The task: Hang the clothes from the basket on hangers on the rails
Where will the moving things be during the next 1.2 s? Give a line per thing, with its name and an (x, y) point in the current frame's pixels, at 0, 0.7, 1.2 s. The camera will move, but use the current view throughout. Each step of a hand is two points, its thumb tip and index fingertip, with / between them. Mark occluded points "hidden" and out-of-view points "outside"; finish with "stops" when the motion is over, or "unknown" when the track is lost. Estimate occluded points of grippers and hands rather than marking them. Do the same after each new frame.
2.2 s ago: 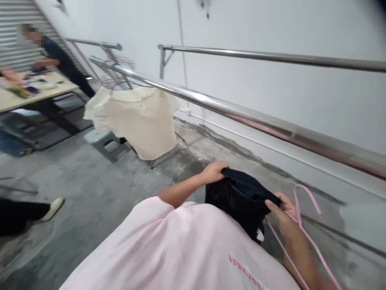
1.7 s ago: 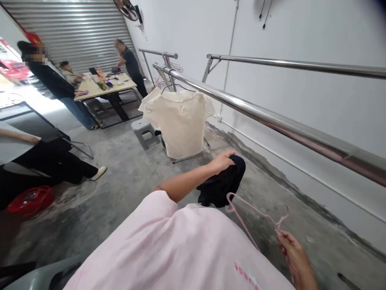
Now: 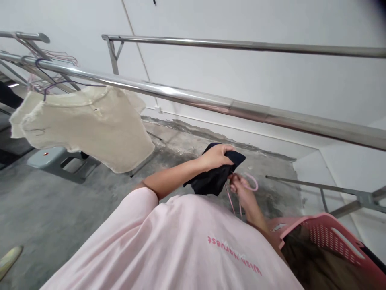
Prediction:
dark navy jacket: (216, 171) (272, 162) (233, 177)
pink hanger: (238, 192) (290, 170) (247, 156)
left hand: (233, 163)/(238, 158) (231, 204)/(237, 182) (213, 184)/(212, 172)
right hand: (234, 176)/(233, 180) (280, 154)/(279, 160) (246, 155)/(245, 157)

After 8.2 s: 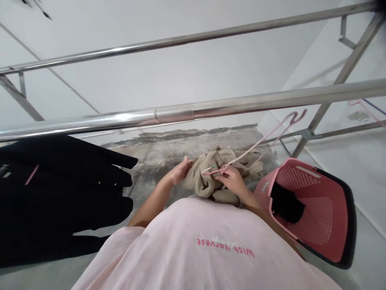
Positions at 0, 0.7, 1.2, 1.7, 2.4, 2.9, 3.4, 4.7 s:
khaki shorts: (222, 173) (190, 160) (195, 178) (202, 173) (209, 182) (195, 179) (196, 177) (213, 178)
pink hanger: (253, 149) (240, 203) (273, 204) (266, 183) (256, 154) (251, 163) (235, 166) hidden
left hand: (195, 162)/(201, 168) (170, 146)/(168, 143) (192, 163)/(197, 159) (184, 156)/(188, 151) (199, 172)/(197, 176) (194, 163)/(195, 166) (195, 164)/(195, 166) (189, 161)/(188, 162)
right hand: (215, 177)/(219, 178) (216, 184)/(221, 189) (222, 179)/(221, 168) unknown

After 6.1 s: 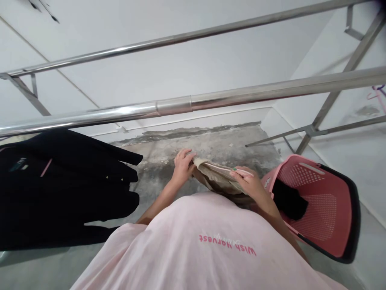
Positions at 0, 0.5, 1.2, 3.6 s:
khaki shorts: (220, 181) (216, 179) (204, 173) (223, 165)
pink hanger: (228, 169) (223, 162) (202, 157) (178, 135)
left hand: (192, 165)/(196, 154) (193, 164)/(195, 166) (173, 156)/(176, 156) (164, 151)/(162, 151)
right hand: (231, 172)/(233, 179) (235, 170)/(233, 163) (235, 180)/(230, 176) unknown

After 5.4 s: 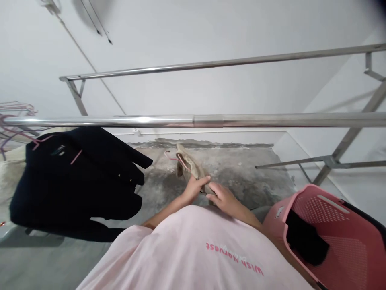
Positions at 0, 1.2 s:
khaki shorts: (193, 168) (126, 182)
pink hanger: (181, 160) (66, 138)
left hand: (209, 179)/(205, 172) (63, 175)/(68, 165)

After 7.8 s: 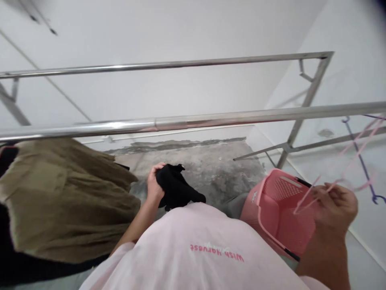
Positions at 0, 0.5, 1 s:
small black garment: (178, 188) (177, 185) (188, 187)
pink hanger: (341, 169) (235, 189) (222, 184)
left hand: (165, 172)/(162, 170) (168, 168)/(165, 168) (201, 192)/(203, 192)
right hand: (318, 188)/(326, 185) (236, 192)/(236, 199) (210, 184)/(213, 190)

